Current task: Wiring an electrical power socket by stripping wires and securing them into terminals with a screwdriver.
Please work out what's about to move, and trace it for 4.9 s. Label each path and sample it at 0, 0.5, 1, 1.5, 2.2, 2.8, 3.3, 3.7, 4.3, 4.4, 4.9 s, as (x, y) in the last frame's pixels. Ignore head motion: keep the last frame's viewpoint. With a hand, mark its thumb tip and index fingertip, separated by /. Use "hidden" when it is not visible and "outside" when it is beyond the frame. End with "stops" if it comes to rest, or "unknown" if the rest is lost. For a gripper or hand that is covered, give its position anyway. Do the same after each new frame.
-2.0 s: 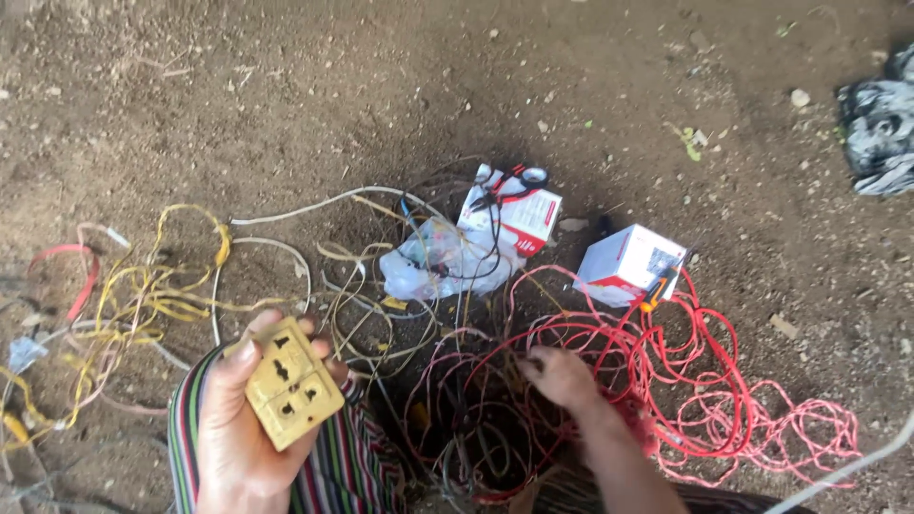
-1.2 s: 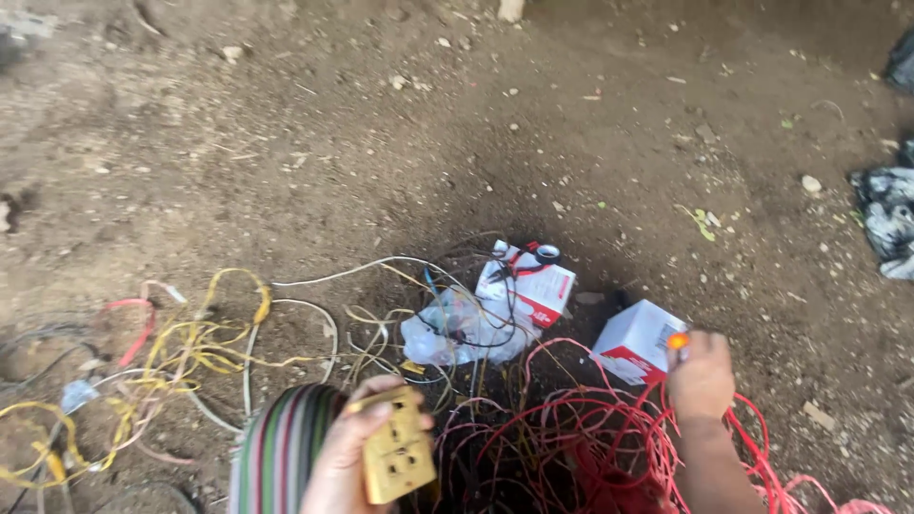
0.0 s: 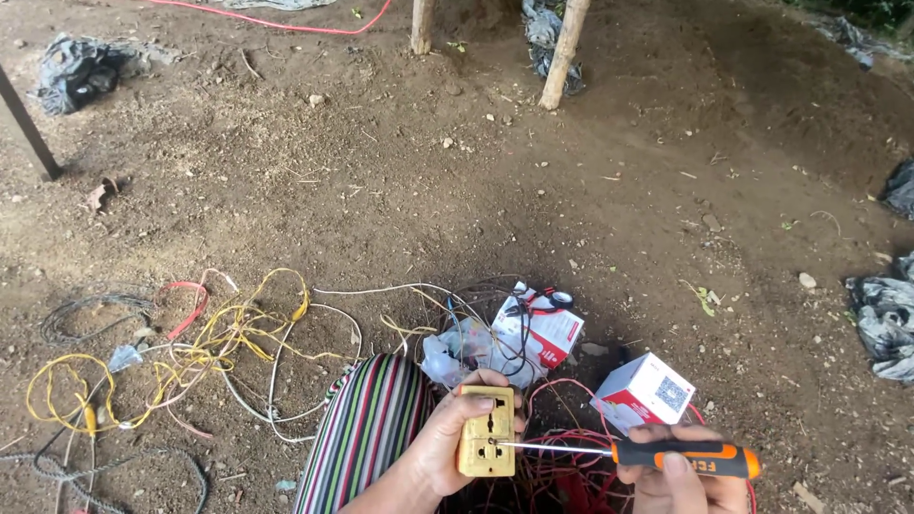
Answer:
orange and black screwdriver: (654, 454) (652, 451) (651, 453) (654, 458) (654, 470) (673, 480) (664, 476) (664, 474) (665, 475) (662, 477) (660, 483)
left hand: (489, 409)/(499, 383) (488, 406)/(498, 381) (488, 411)/(497, 383) (494, 416)/(501, 384) (496, 413)/(502, 382) (498, 419)/(500, 386) (500, 425)/(499, 389) (501, 425)/(498, 389) (499, 426)/(499, 389) (501, 428)/(499, 389) (497, 421)/(498, 387)
right hand: (675, 460)/(683, 431) (673, 458)/(678, 430) (673, 458)/(682, 432) (674, 461)/(683, 436) (677, 478)/(702, 450) (700, 479)/(711, 472) (683, 471)/(701, 465) stops

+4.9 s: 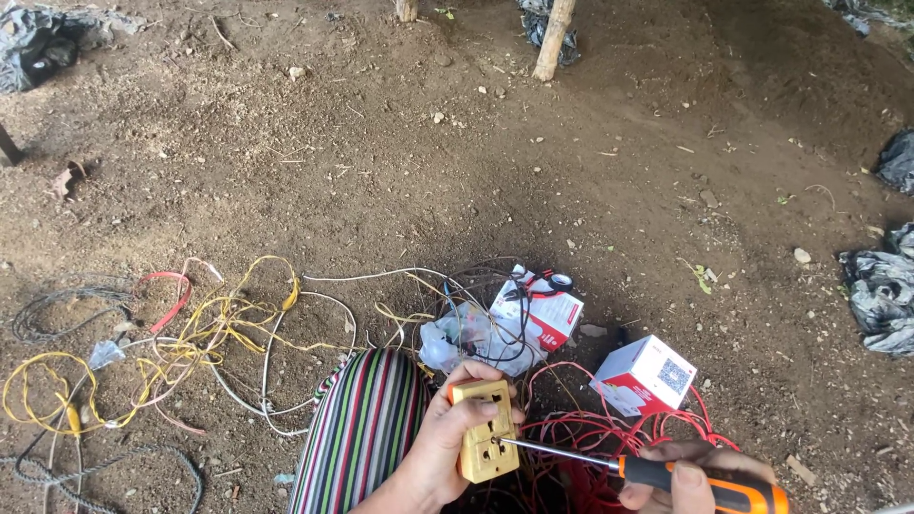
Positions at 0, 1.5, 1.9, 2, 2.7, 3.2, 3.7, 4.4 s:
orange and black screwdriver: (661, 474) (522, 459) (523, 459) (532, 458) (525, 463) (525, 467) (618, 465) (648, 485)
right hand: (686, 463)/(699, 456) (502, 459)/(506, 447) (496, 462)/(514, 455) (506, 463)/(511, 444) (499, 463)/(507, 453) (505, 463)/(505, 451) (573, 460)/(576, 434) (688, 495)/(690, 462)

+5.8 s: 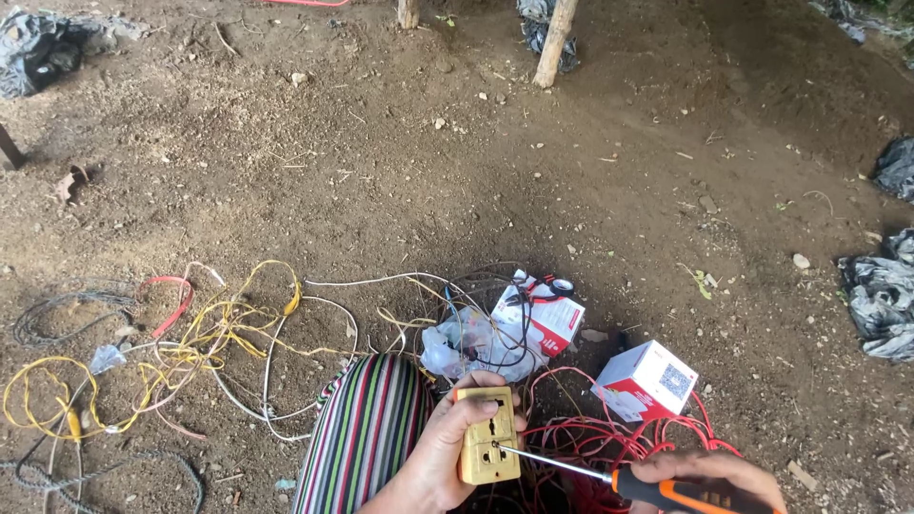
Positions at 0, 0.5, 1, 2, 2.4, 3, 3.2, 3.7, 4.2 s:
orange and black screwdriver: (644, 488) (629, 502) (642, 495) (633, 504) (634, 504) (623, 511) (625, 508) (660, 483) (614, 504)
left hand: (494, 412)/(497, 383) (505, 432)/(508, 398) (493, 423)/(501, 391) (489, 422)/(497, 386) (490, 422)/(498, 386) (498, 433)/(499, 394) stops
right hand: (685, 509)/(688, 464) (651, 506)/(673, 491) outside/(708, 479) outside/(681, 486) outside/(677, 494) (642, 506)/(633, 498) (650, 513)/(661, 490) (614, 489)/(635, 431) (570, 503)/(607, 471)

